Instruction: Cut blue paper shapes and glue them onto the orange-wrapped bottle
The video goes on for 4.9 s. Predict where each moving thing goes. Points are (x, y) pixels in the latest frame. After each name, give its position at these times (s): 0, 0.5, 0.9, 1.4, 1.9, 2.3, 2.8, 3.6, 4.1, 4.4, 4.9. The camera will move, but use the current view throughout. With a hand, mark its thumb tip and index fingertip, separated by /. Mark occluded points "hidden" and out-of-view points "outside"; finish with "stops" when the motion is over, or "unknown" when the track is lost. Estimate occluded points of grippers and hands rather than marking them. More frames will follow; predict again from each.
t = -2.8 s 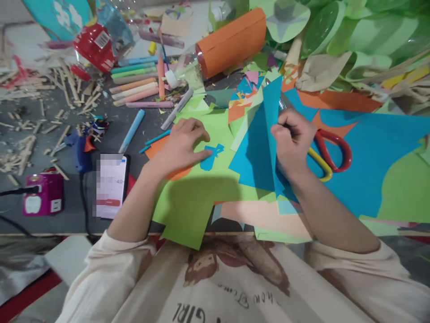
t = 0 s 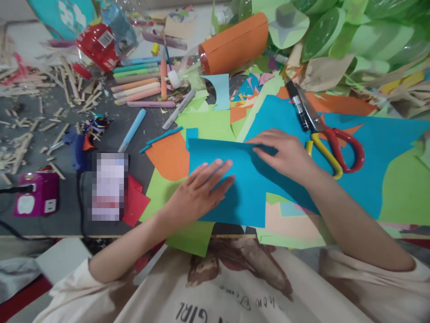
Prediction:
left hand: (218, 192)/(232, 176) (227, 183)/(237, 154) (229, 189)/(231, 161) (232, 191)/(231, 165) (235, 193)/(231, 162) (233, 193)/(231, 162) stops
right hand: (252, 148)/(241, 148) (249, 151)/(238, 152) (244, 172)/(241, 144) (241, 176)/(235, 153) (241, 177)/(232, 158) (242, 177)/(237, 163) (242, 177)/(238, 167) (244, 178)/(235, 165) (240, 189)/(232, 177) (240, 187)/(235, 178) (240, 188)/(236, 178)

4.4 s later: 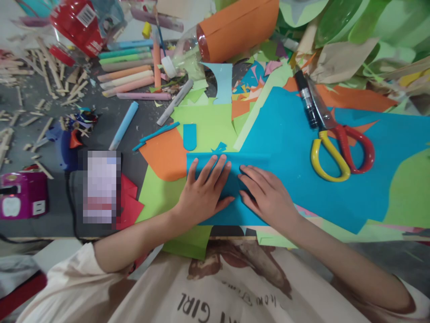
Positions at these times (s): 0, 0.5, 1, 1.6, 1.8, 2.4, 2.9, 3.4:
blue paper sheet: (232, 190) (232, 191) (232, 191) (231, 190) (232, 189) (230, 189) (233, 189) (247, 185)
left hand: (234, 196)/(230, 165) (234, 195)/(230, 164) (232, 194)/(231, 164) (229, 193)/(229, 164) (221, 191)/(226, 165) (203, 191)/(211, 168) (214, 183)/(220, 161) (213, 155)/(223, 149)
right hand: (241, 189)/(236, 179) (241, 189)/(236, 178) (238, 182)/(231, 168) (232, 170)/(228, 154) (249, 167)/(245, 152) (270, 167)/(268, 150) (259, 167)/(262, 158) (299, 148)/(305, 127)

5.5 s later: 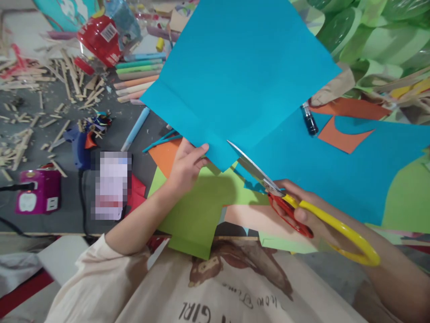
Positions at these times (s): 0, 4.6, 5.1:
blue paper sheet: (239, 72) (256, 143) (258, 147)
left hand: (211, 144)/(206, 122) (220, 148)/(216, 130) (228, 157)/(223, 146)

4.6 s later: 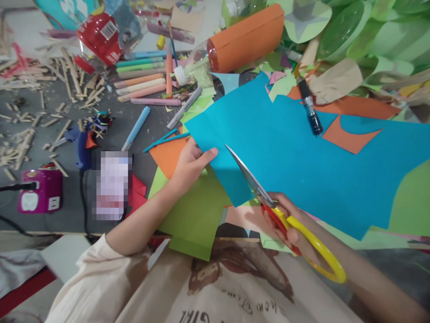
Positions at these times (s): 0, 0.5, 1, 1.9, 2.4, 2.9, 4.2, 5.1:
blue paper sheet: (259, 144) (260, 148) (260, 148) (263, 151) (266, 154) (266, 154) (268, 156) (281, 156)
red and yellow scissors: (272, 208) (269, 206) (267, 204) hidden hidden (259, 203) (254, 204) (288, 182)
left hand: (221, 148)/(218, 129) (230, 158)/(225, 146) (226, 158)/(221, 143) (223, 147)/(222, 133) (229, 155)/(231, 140) (229, 154)/(228, 131) (222, 150)/(206, 165) (221, 144)/(205, 155)

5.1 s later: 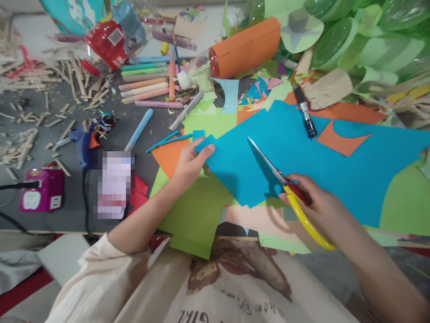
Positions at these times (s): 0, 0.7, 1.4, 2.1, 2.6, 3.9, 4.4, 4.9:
red and yellow scissors: (285, 182) (326, 163) (322, 159) stops
blue paper strip: (227, 175) (230, 157) (224, 134) (235, 172) (235, 165) (240, 182) (241, 156) (263, 161)
left hand: (222, 145)/(206, 155) (216, 137)/(207, 144) (188, 125)/(189, 126) (230, 166)/(230, 151) (226, 160)/(219, 132) (230, 163)/(232, 159) (215, 142)/(207, 144) (236, 159)/(226, 154)
right hand: (277, 195)/(281, 184) (329, 167)/(328, 155) (253, 138)/(259, 124) (245, 146)/(246, 147) (241, 152)/(243, 142) (227, 172)/(243, 174) (244, 158)/(239, 155) (238, 160)/(228, 159)

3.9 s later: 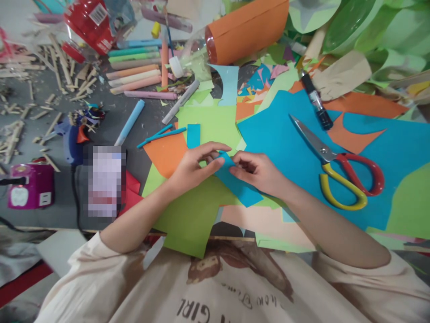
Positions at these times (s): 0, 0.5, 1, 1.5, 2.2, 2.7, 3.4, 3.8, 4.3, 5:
blue paper strip: (236, 182) (238, 154) (262, 160) (263, 159) (262, 159) (264, 160) (270, 156) stops
left hand: (226, 161)/(229, 156) (209, 138)/(201, 140) (232, 157)/(222, 151) (226, 157)/(226, 151) (226, 156)/(225, 152) (227, 157)/(224, 148) (225, 158)/(221, 157) (225, 157)/(228, 157) (221, 157)/(231, 147) (221, 157)/(227, 140)
right hand: (222, 171)/(240, 173) (241, 155)/(237, 152) (234, 158)/(224, 156) (233, 154)/(225, 160) (230, 156)/(231, 166) unknown

